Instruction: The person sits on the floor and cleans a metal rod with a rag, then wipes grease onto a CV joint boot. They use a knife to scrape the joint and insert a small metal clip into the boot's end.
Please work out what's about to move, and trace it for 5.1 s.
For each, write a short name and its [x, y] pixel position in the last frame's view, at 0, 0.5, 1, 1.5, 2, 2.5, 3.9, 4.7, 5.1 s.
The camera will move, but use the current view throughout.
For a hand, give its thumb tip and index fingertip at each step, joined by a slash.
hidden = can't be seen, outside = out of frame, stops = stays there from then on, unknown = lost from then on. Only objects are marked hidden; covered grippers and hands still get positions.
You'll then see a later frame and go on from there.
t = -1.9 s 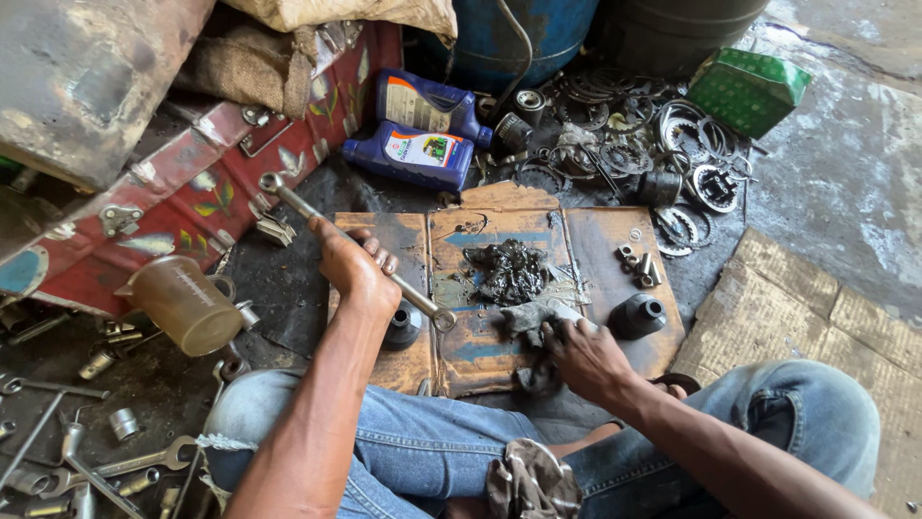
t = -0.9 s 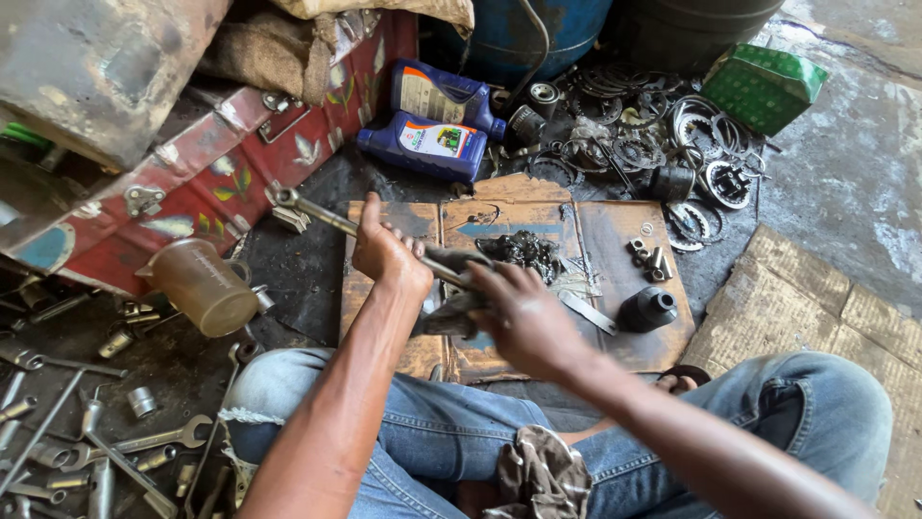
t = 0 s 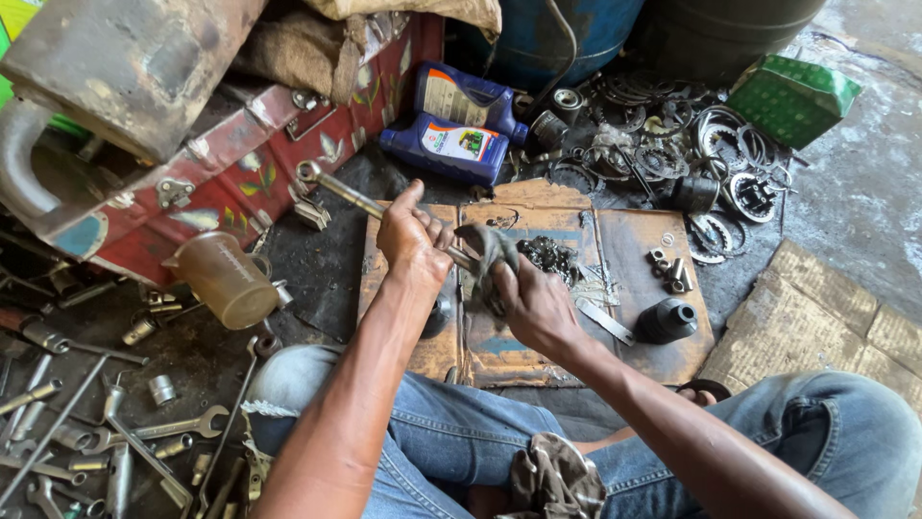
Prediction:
metal rod with eyelet ends: [403, 226] [404, 207] [457, 269] [417, 245] [450, 249] [452, 258] [478, 265] [471, 249] [447, 252]
greasy grey rag: [488, 259] [562, 272] [552, 245] [620, 324] [612, 310] stops
brown patterned rag: [556, 479] [556, 479] [556, 479] [556, 479] [556, 479] [588, 340] [581, 273] [596, 229] [492, 256]
left hand: [414, 182]/[408, 217] [431, 174]/[417, 195] [459, 263]/[471, 275] [422, 243]/[429, 254] [433, 252]/[450, 254] [442, 257]/[452, 266] [472, 258]/[475, 277] [467, 247]/[471, 259] [474, 227]/[464, 247]
right hand: [506, 269]/[504, 267] [586, 253]/[560, 264] [554, 254]/[569, 249] [618, 294]/[608, 304] [604, 365]/[613, 334] [591, 342]/[580, 324] [589, 269]/[574, 237] [617, 210]/[593, 222] [486, 246]/[497, 228]

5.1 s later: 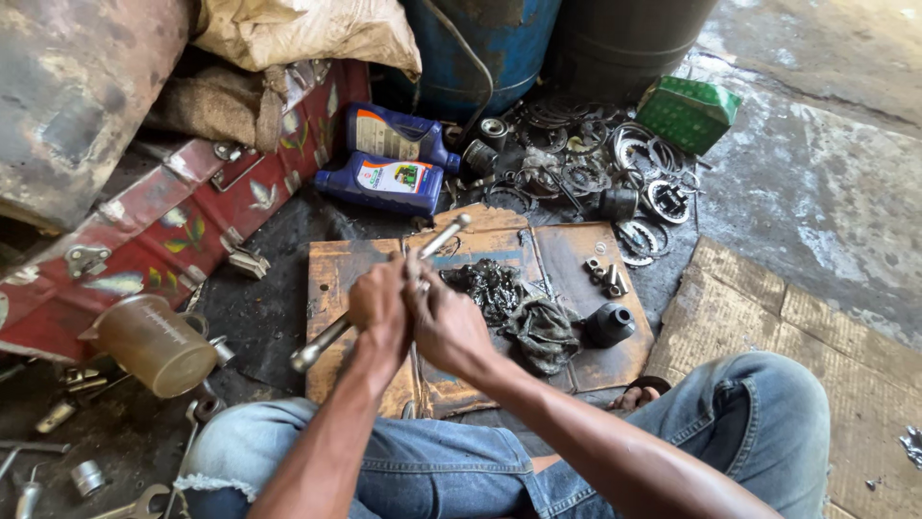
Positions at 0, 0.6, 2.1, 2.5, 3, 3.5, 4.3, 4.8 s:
metal rod with eyelet ends: [383, 291] [431, 282] [461, 175] [399, 175] [308, 270] [381, 266] [377, 266] [367, 277]
brown patterned rag: [424, 293] [455, 245] [433, 201] [409, 245] [382, 284] [413, 253] [386, 262] [390, 275]
left hand: [407, 264]/[400, 284] [426, 238]/[452, 259] [331, 242]/[421, 229] [376, 209]/[427, 222] [315, 224]/[300, 261] [384, 224]/[394, 242] [374, 216]/[393, 229] [384, 240]/[380, 250]
right hand: [417, 283]/[428, 263] [474, 214]/[458, 234] [430, 184]/[437, 191] [406, 256]/[415, 260] [387, 296]/[386, 287] [425, 231]/[412, 256] [396, 258]/[392, 254] [404, 266]/[434, 261]

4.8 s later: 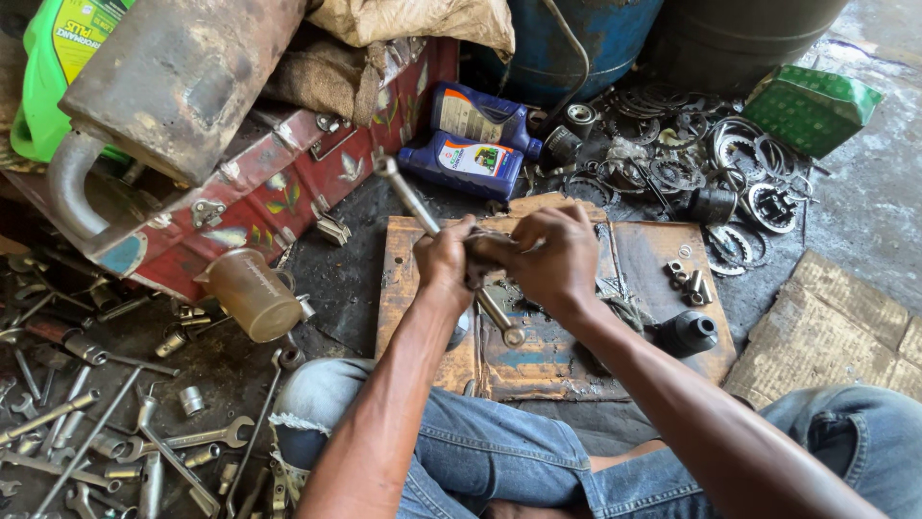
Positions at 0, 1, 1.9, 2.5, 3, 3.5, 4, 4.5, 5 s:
metal rod with eyelet ends: [449, 252] [371, 215] [514, 271] hidden hidden [477, 304] [480, 300] [483, 289] [474, 325]
black ribbed rubber boot: [458, 329] [438, 327] [597, 179] [517, 259] [494, 281] [482, 286] [483, 292] [483, 284] [471, 314]
brown patterned rag: [490, 252] [565, 401] stops
left hand: [470, 219]/[465, 227] [414, 200]/[389, 227] [519, 292]/[514, 300] [531, 299]/[525, 278] [490, 248]/[510, 225] [471, 235]/[490, 245] [476, 241]/[494, 251] [463, 241]/[478, 244] [455, 276]/[466, 270]
right hand: [490, 246]/[520, 244] [438, 359]/[434, 295] [616, 138]/[598, 128] [498, 242]/[502, 241] [477, 286]/[473, 272] [462, 286]/[464, 279] [471, 287]/[469, 276] [474, 282]/[473, 272] [458, 325]/[468, 318]

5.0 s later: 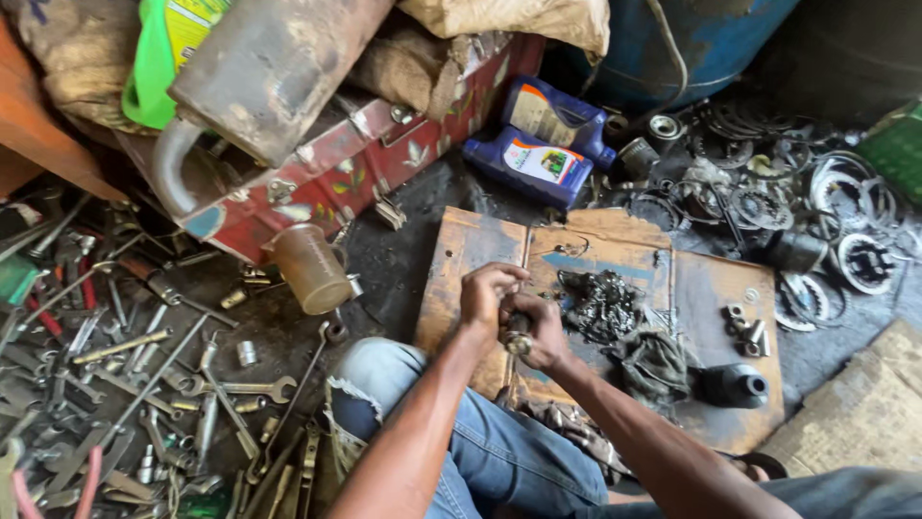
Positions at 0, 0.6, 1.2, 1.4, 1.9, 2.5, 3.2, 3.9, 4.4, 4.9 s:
metal rod with eyelet ends: [516, 334] [500, 253] [473, 267] [476, 272] [484, 269] [522, 250] [615, 177] [605, 259] [598, 255] [513, 272]
black ribbed rubber boot: [514, 323] [506, 306] [521, 356] [542, 353] [553, 350] [564, 367] [552, 306] [549, 322] [555, 305] [415, 309]
brown patterned rag: [571, 430] [571, 430] [571, 430] [571, 430] [647, 381] [529, 312] [550, 264] [639, 184] [622, 207] [633, 258]
left hand: [503, 282]/[516, 278] [490, 257]/[509, 258] [448, 243]/[471, 247] [448, 240]/[464, 243] [457, 239]/[471, 239] [507, 240]/[532, 270] [585, 342]/[572, 310] [558, 356]/[549, 334] [585, 323]/[563, 275] [510, 278]/[518, 286]
right hand: [500, 332]/[511, 326] [492, 279]/[494, 267] [526, 334]/[549, 280] [626, 471]/[600, 419] [669, 347]/[654, 335] [530, 290]/[546, 271] [566, 212]/[615, 204] [670, 117]/[760, 84] [653, 158]/[711, 139] [637, 249]/[715, 176]

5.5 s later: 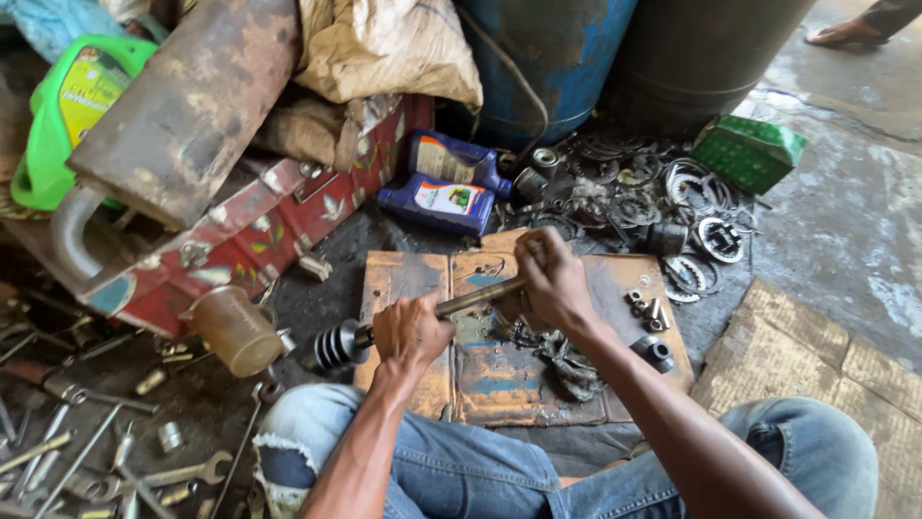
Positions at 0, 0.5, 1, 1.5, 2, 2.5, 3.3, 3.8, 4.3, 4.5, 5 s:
metal rod with eyelet ends: [439, 310] [430, 298] [439, 305] [458, 325] [459, 321] [456, 340] hidden hidden hidden hidden [460, 354]
black ribbed rubber boot: [341, 345] [358, 335] [396, 348] [453, 378] [450, 383] [447, 389] [458, 398] [465, 393] stops
black ribbed rubber boot: [651, 353] [651, 353] [636, 364] [572, 250] [483, 267] [469, 301] [472, 315] [474, 310] [470, 312] [462, 310] [463, 306]
brown patterned rag: [526, 283] [580, 392] [598, 453] stops
left hand: [429, 321]/[431, 325] [434, 295]/[429, 314] [457, 299]/[446, 325] [483, 313]/[471, 333] [489, 321]/[475, 305] [507, 365]/[459, 268] [468, 322]/[471, 300] [475, 324]/[457, 284] [465, 318]/[469, 298] [458, 316]/[460, 295] [456, 307]/[457, 290]
right hand: [517, 252]/[521, 250] [551, 361]/[546, 376] [637, 377]/[631, 347] [561, 280]/[566, 208] [474, 311]/[464, 229] [463, 344]/[449, 263] [488, 314]/[450, 280] [493, 315]/[466, 284] [483, 314]/[466, 296] [474, 309]/[461, 297] [467, 295]/[456, 295]

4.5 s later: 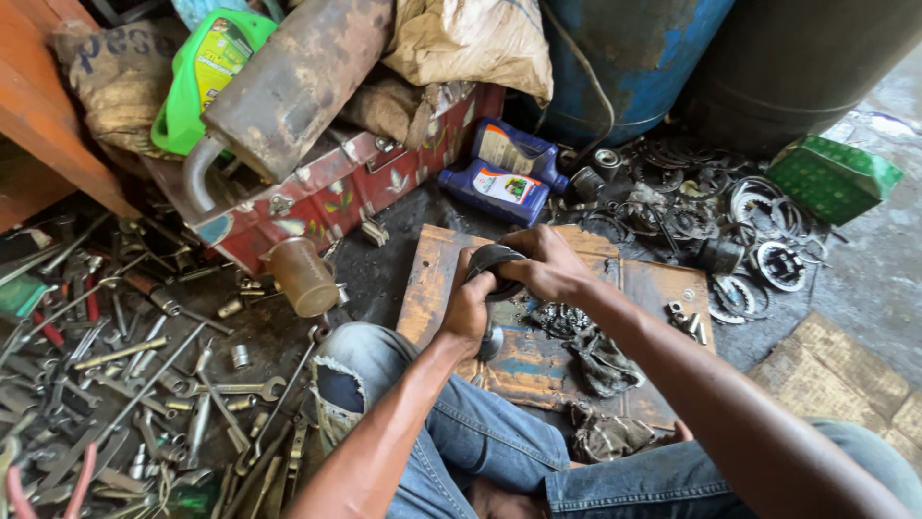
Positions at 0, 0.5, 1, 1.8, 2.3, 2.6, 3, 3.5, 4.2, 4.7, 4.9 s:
metal rod with eyelet ends: hidden [489, 312] [497, 317] [499, 319] [522, 295] [489, 273] [473, 272] [500, 274] [497, 284] [485, 263] [487, 263]
black ribbed rubber boot: [488, 340] [487, 345] [490, 350] [493, 346] [499, 333] [501, 327] [519, 310] [540, 305] [540, 314] [490, 317] [475, 316]
black ribbed rubber boot: [496, 270] [498, 268] [509, 269] [516, 280] [527, 284] [480, 231] [444, 235] [471, 231] [460, 246] [496, 215] [509, 217]
brown patterned rag: [611, 434] [611, 434] [611, 434] [611, 434] [611, 434] [611, 434] [611, 434] [568, 331] [584, 312] [688, 417] [663, 419]
left hand: [492, 277]/[497, 259] [492, 269]/[495, 256] [509, 274]/[510, 260] [504, 271]/[519, 268] [531, 315]/[529, 305] [505, 260]/[499, 271] [467, 244]/[468, 267] [494, 249]/[510, 251] [482, 251]/[485, 267] [505, 242]/[501, 254] [512, 252]/[503, 263]
right hand: [507, 271]/[498, 260] [502, 258]/[494, 259] [515, 255]/[505, 258] [517, 251]/[497, 257] [569, 212]/[530, 233] [577, 303]/[566, 294] [592, 395]/[583, 392] [553, 329]/[553, 310] [581, 306]/[578, 306] [664, 377]/[671, 381] [649, 373]/[645, 346]

